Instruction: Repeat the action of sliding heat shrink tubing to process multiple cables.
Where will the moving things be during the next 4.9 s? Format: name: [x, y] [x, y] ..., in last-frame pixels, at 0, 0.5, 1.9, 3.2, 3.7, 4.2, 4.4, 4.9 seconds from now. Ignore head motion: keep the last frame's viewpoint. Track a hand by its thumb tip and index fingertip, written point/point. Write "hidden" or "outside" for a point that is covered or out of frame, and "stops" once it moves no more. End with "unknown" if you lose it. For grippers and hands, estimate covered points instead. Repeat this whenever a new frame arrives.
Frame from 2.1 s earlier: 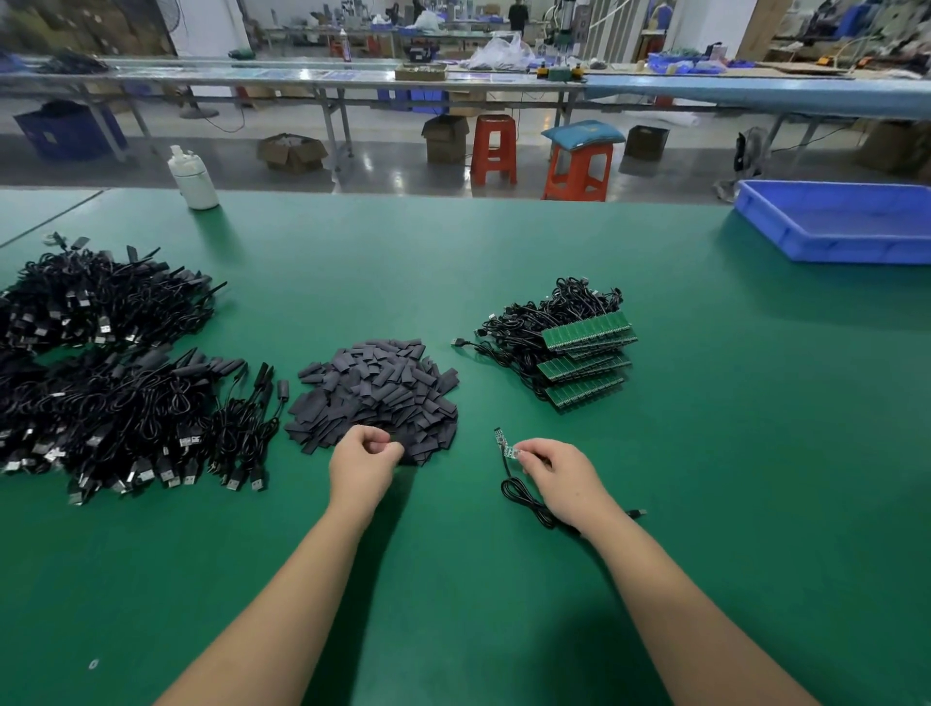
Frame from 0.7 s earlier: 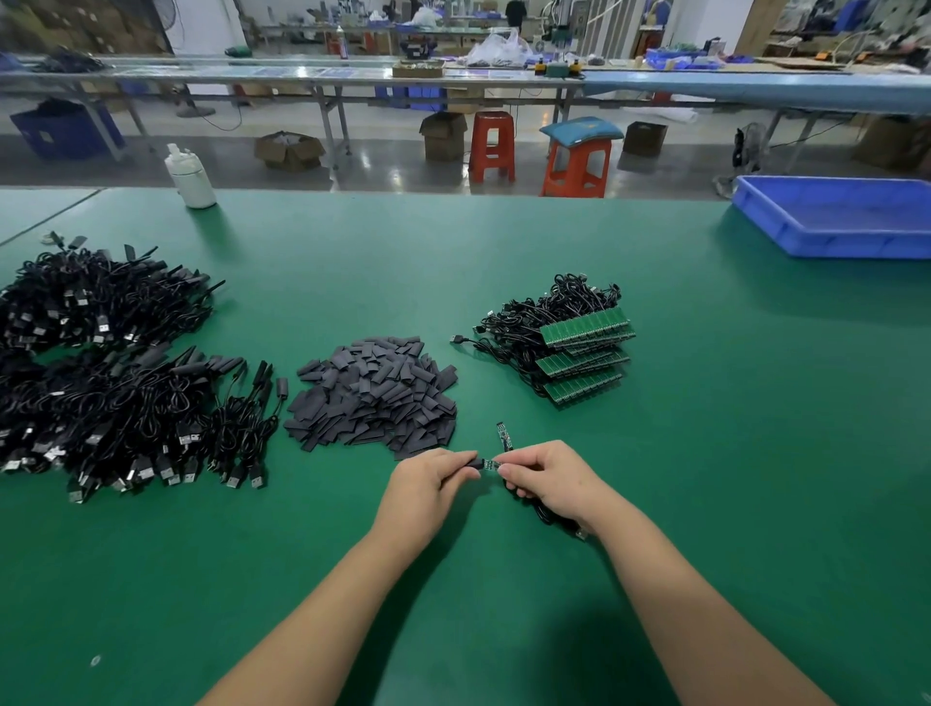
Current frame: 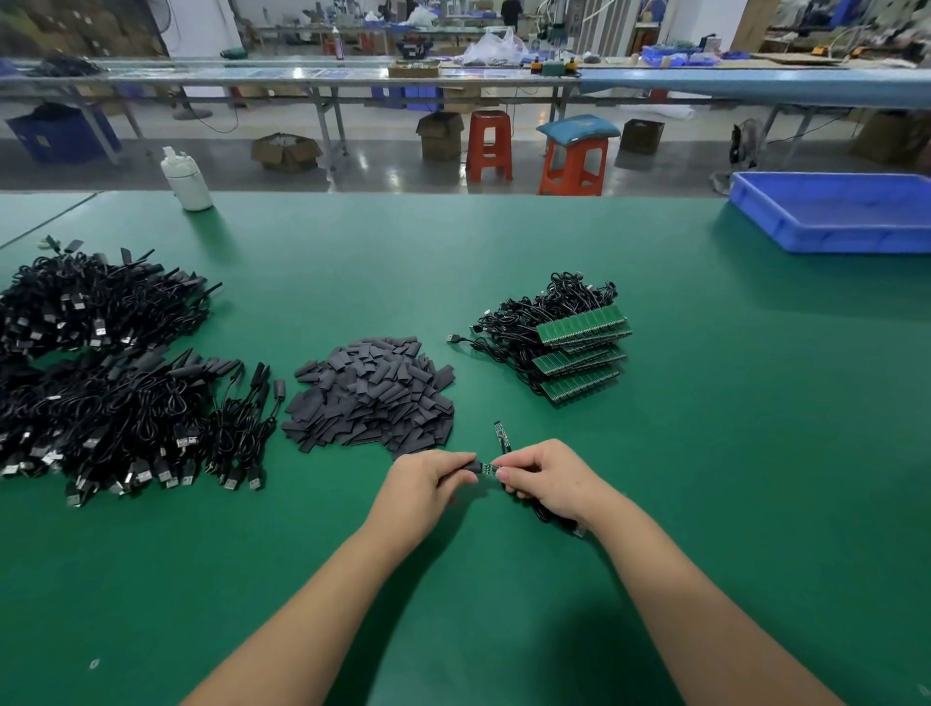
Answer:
dark gray heat shrink sleeve: [474, 467] [475, 472] [476, 471] [485, 475] [481, 475] [489, 479] [492, 478] [492, 446]
left hand: [474, 472]/[474, 449] [475, 478]/[480, 457] [477, 474]/[477, 465] [474, 474]/[481, 493] [479, 477]/[483, 467] [491, 480]/[496, 474] [492, 480]/[494, 475] [478, 468]/[487, 410]
right hand: [495, 472]/[486, 466] [497, 472]/[488, 466] [496, 474]/[488, 478] [495, 478]/[484, 457] [505, 471]/[488, 469] [502, 468]/[492, 440] [504, 464]/[491, 439] [522, 456]/[499, 433]

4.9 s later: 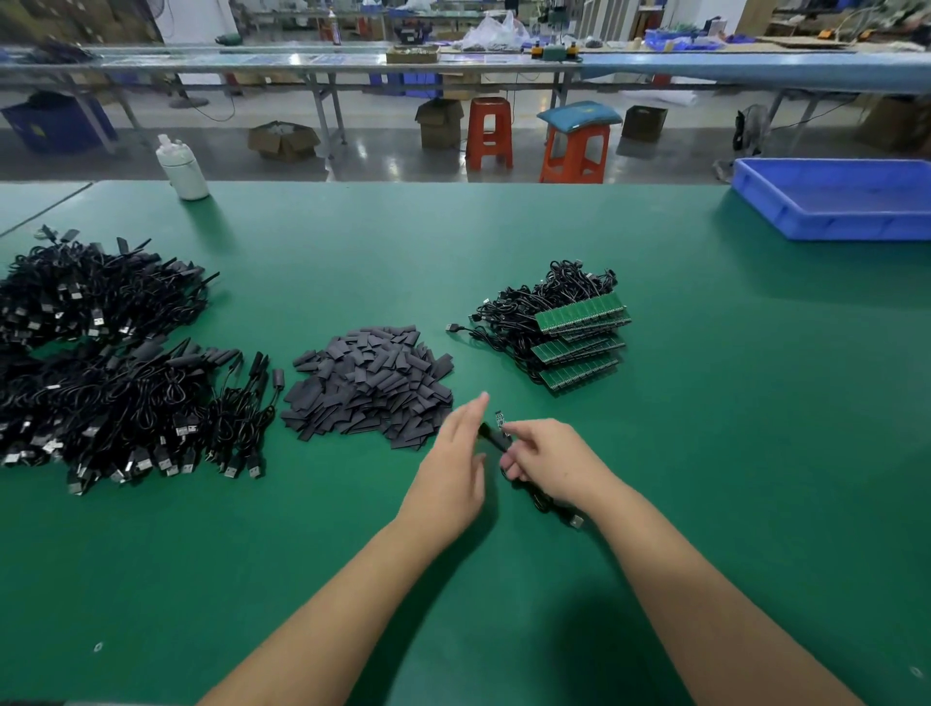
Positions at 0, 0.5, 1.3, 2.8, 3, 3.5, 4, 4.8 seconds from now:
black USB cable with small circuit board: [538, 495] [486, 430] [226, 427] hidden hidden hidden hidden hidden
black USB cable with small circuit board: [553, 504] [553, 504] [526, 439] [538, 485] [541, 484] [546, 483] stops
dark gray heat shrink sleeve: [490, 434] [489, 335] hidden hidden hidden hidden hidden hidden
dark gray heat shrink sleeve: hidden hidden hidden [454, 461] [457, 463] [462, 466] [468, 469] [482, 465]
left hand: [476, 455]/[485, 398] [492, 438]/[497, 442] [292, 418]/[291, 398] [447, 456]/[442, 457] [467, 499]/[461, 492] [433, 487]/[447, 451] [463, 470]/[470, 460] [481, 466]/[483, 450]
right hand: [520, 444]/[497, 421] [504, 381]/[496, 375] [510, 455]/[529, 425] [512, 478]/[498, 467] stops

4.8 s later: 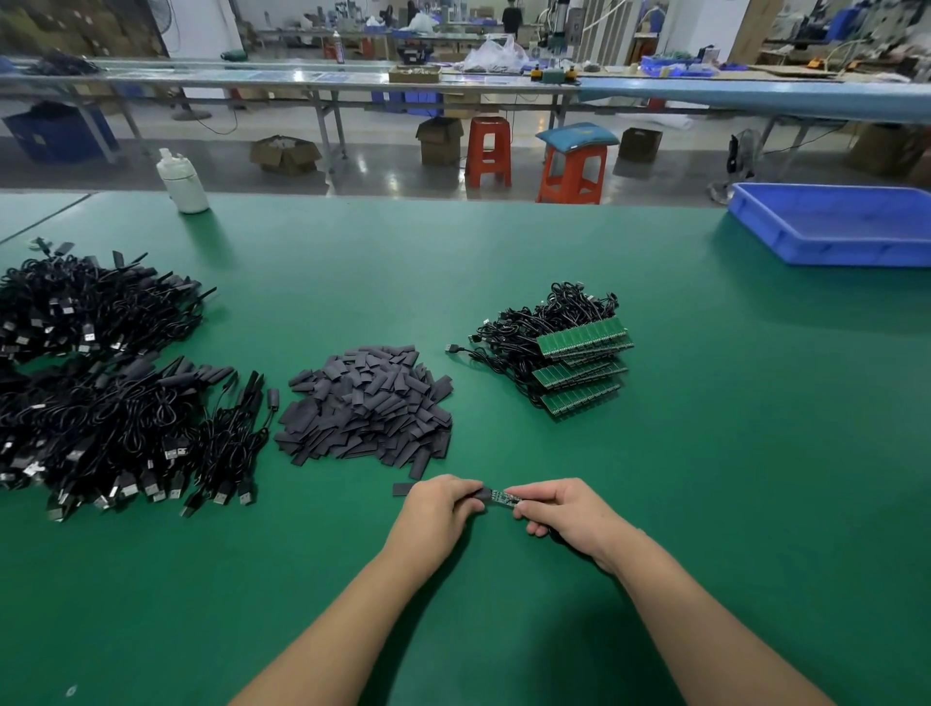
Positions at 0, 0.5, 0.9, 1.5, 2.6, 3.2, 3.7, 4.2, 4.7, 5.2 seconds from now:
dark gray heat shrink sleeve: [482, 495] [487, 494] [487, 492] [485, 495] [509, 501] [507, 502] [509, 501] [507, 500] [507, 500] [515, 502]
left hand: [481, 496]/[483, 479] [487, 492]/[488, 486] [483, 490]/[492, 487] [484, 490]/[487, 482] [505, 500]/[512, 491] [508, 499]/[507, 488] [511, 498]/[508, 493] [499, 503]/[503, 491] stops

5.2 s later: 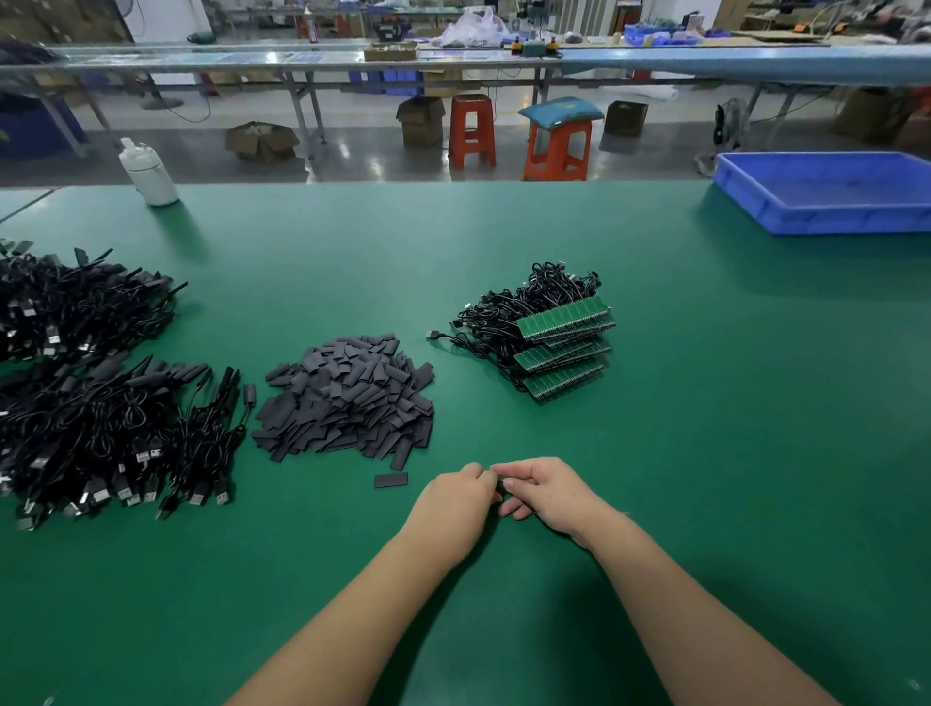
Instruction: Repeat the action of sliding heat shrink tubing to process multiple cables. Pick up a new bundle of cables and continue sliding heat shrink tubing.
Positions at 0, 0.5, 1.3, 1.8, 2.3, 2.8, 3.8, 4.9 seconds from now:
black USB cable with small circuit board: [538, 511] [540, 510] [241, 400] hidden hidden hidden hidden hidden
dark gray heat shrink sleeve: [499, 488] [498, 468] [259, 343] hidden hidden hidden hidden hidden
bundle of cables on a circuit board strip: [551, 306] [551, 306] [551, 306] [551, 306] [542, 310] [548, 304] [603, 395] [645, 234]
left hand: [488, 492]/[488, 478] [492, 476]/[493, 434] [242, 413]/[237, 414] [350, 433]/[333, 404] [420, 456]/[393, 424] [425, 457]/[395, 426] [425, 461]/[393, 429] [419, 468]/[391, 441]
right hand: [508, 486]/[494, 472] [507, 488]/[499, 465] [506, 483]/[521, 438] [504, 478]/[517, 436] [566, 330]/[532, 285] [558, 328]/[556, 294] [579, 325]/[591, 347] [681, 148]/[659, 167]

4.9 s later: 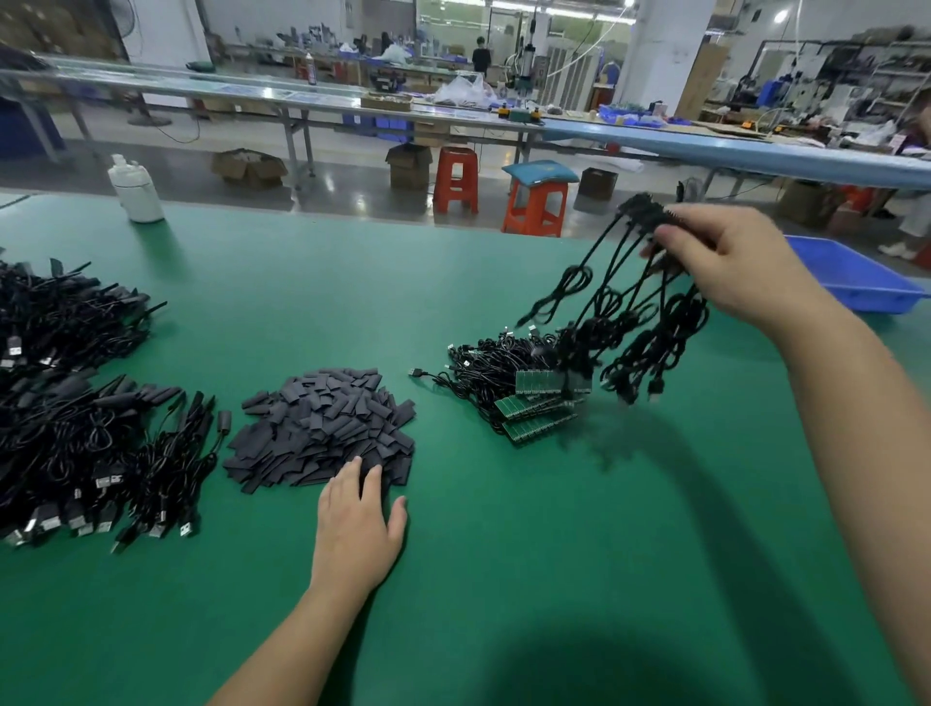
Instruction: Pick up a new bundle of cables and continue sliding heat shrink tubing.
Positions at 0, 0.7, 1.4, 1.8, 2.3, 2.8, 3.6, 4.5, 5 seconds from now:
bundle of cables on a circuit board strip: [626, 298] [604, 203] [635, 306] [671, 343] [682, 403] [660, 501] [568, 538] [570, 547] [577, 533]
left hand: [396, 507]/[369, 477] [405, 492]/[389, 457] [559, 379]/[575, 388] [576, 384]/[579, 357] [535, 426]/[552, 415] [539, 450]/[570, 443] [511, 453]/[496, 475] [518, 455]/[513, 464] [376, 395]/[381, 397]
right hand: [659, 230]/[639, 244] [659, 87]/[639, 100] [680, 208]/[656, 214] [708, 225]/[679, 230] [694, 319]/[673, 333] [601, 434]/[616, 450] [518, 442]/[528, 460] [521, 436]/[541, 462] [539, 426]/[557, 447]

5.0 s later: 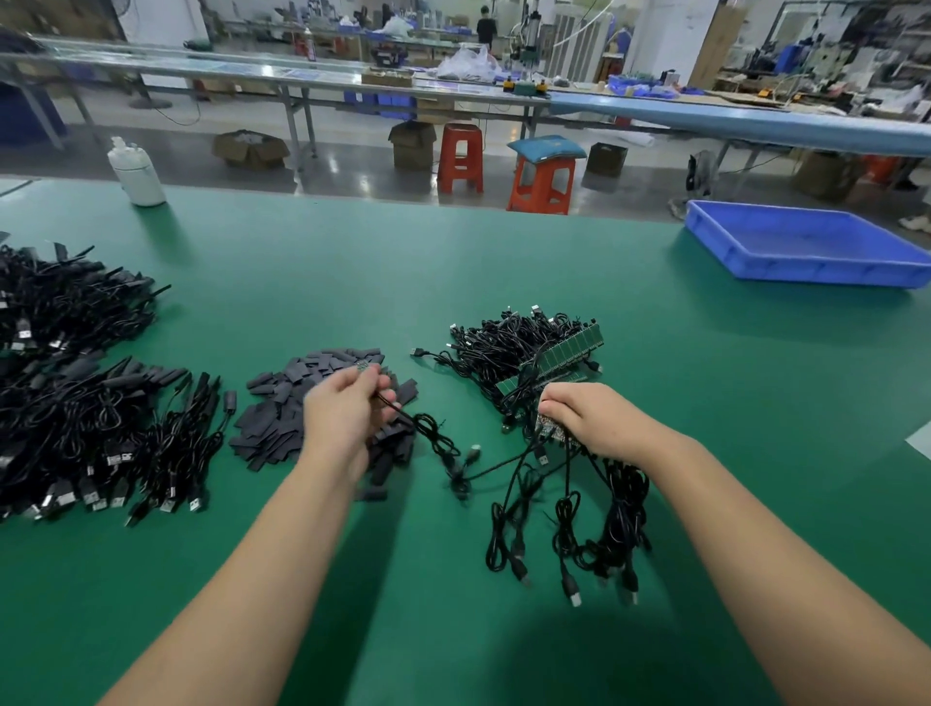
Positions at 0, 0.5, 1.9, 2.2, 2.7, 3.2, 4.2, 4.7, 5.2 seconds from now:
black USB cable with small circuit board: [425, 426] [382, 418] [474, 576] [481, 583] [481, 587] [482, 590] [483, 593] stops
dark gray heat shrink sleeve: [372, 493] [372, 493] [373, 493] [374, 493] [369, 507] [389, 505] [393, 512] [402, 519] [402, 519]
bundle of cables on a circuit board strip: [575, 507] [556, 517] [575, 502] stops
left hand: [375, 373]/[381, 375] [384, 331]/[393, 330] [372, 492]/[357, 488] [371, 500]/[360, 497] [368, 506]/[370, 499] [384, 510]/[392, 498] [389, 521]/[401, 504] [403, 527]/[413, 509] [401, 515]/[408, 506]
right hand: [539, 403]/[556, 423] [522, 419]/[531, 436] [419, 494]/[407, 498] [425, 500]/[417, 506] [427, 510]/[414, 508] [424, 506]/[415, 506] [422, 510]/[414, 511] [416, 516]/[409, 517] [419, 516]/[408, 518]

